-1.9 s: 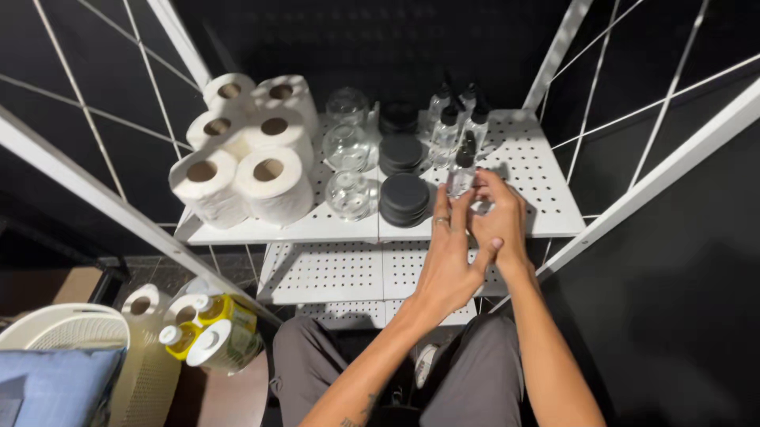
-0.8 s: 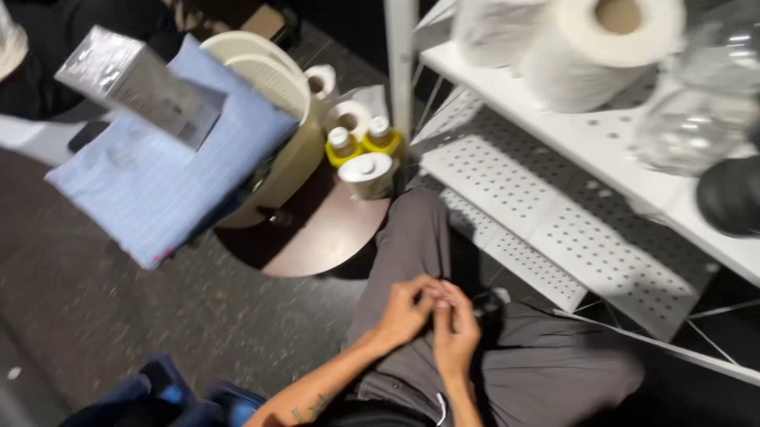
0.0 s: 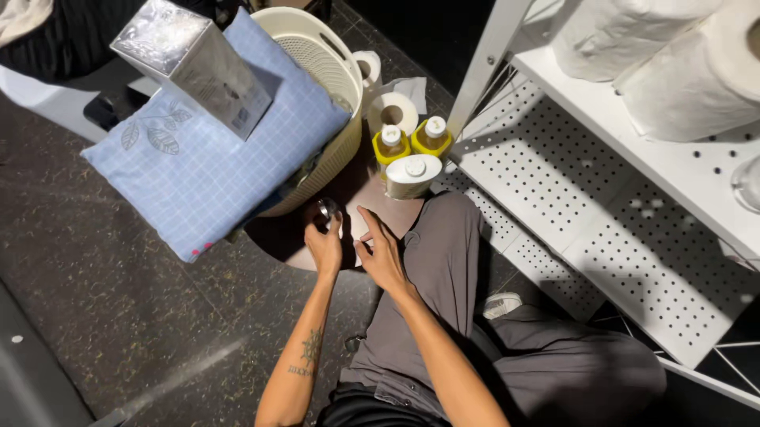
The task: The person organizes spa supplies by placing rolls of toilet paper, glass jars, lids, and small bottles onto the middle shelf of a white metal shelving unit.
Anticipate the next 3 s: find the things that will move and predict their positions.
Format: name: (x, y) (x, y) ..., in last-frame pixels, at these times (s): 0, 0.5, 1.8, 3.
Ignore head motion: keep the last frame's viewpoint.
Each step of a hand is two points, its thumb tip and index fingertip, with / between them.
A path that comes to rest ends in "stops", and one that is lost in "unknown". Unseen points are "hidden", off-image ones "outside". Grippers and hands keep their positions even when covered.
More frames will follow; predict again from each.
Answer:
clear dropper bottle with black cap: (325, 215) (415, 252) outside outside
left hand: (338, 214)/(325, 211) (417, 268)/(409, 248) outside (484, 256)/(495, 218)
right hand: (359, 246)/(361, 209) (408, 265)/(421, 246) outside (641, 381)/(682, 376)

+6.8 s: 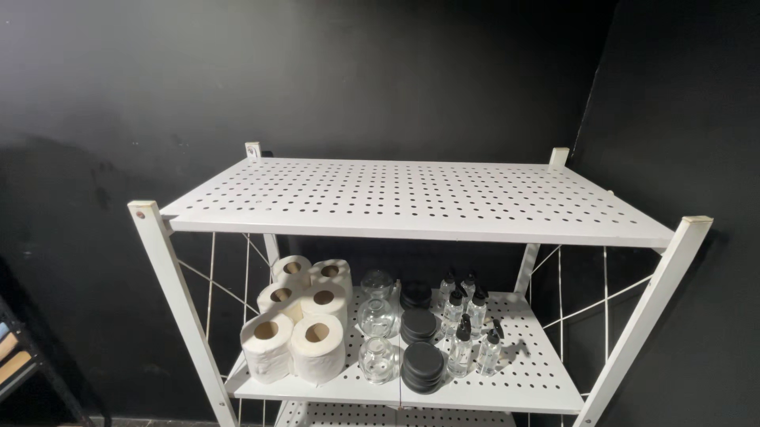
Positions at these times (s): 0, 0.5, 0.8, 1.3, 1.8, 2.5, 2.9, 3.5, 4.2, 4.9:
shiny plastic-wrapped box: hidden hidden outside outside outside outside outside (564, 375) (533, 312) (518, 291)

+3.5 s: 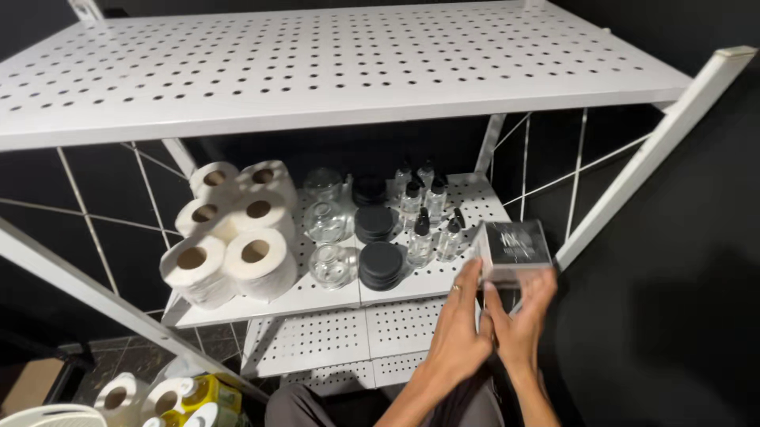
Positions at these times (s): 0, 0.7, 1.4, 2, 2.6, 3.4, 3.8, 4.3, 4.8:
shiny plastic-wrapped box: (512, 253) (484, 189) (470, 169) (462, 170) stops
white and green oval bottle: outside outside outside outside outside (348, 419) (522, 324) (505, 215) (488, 188)
left hand: (481, 315)/(479, 259) (506, 226)/(473, 201) (495, 200)/(474, 193) (431, 379)/(410, 359) outside outside/(330, 410) (512, 368)/(470, 299) (534, 280)/(499, 230) (526, 242)/(491, 212)
right hand: (490, 287)/(540, 257) (477, 206)/(500, 188) (480, 188)/(492, 169) (415, 343)/(408, 330) outside/(224, 418) outside/(365, 417) (494, 335)/(524, 311) (489, 234)/(519, 212) (493, 211)/(491, 202)

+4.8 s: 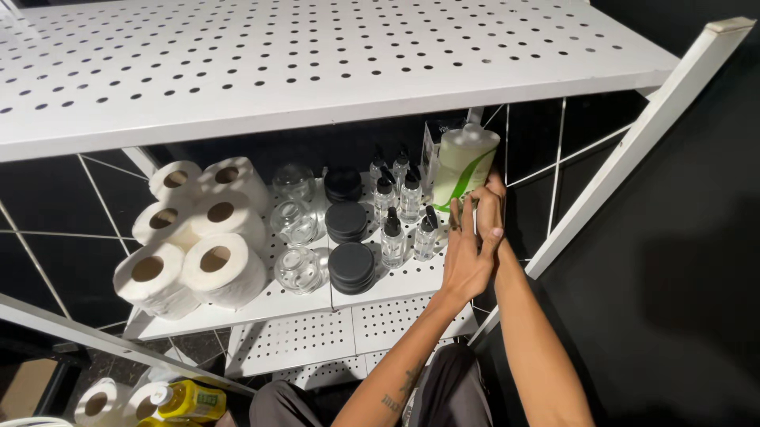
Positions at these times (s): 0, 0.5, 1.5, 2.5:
white and green oval bottle: (464, 168) (460, 166) (392, 220) hidden
left hand: (500, 226)/(466, 195) (498, 226)/(467, 194) outside outside
right hand: (473, 192)/(472, 183) (467, 189)/(472, 186) outside outside/(195, 425)

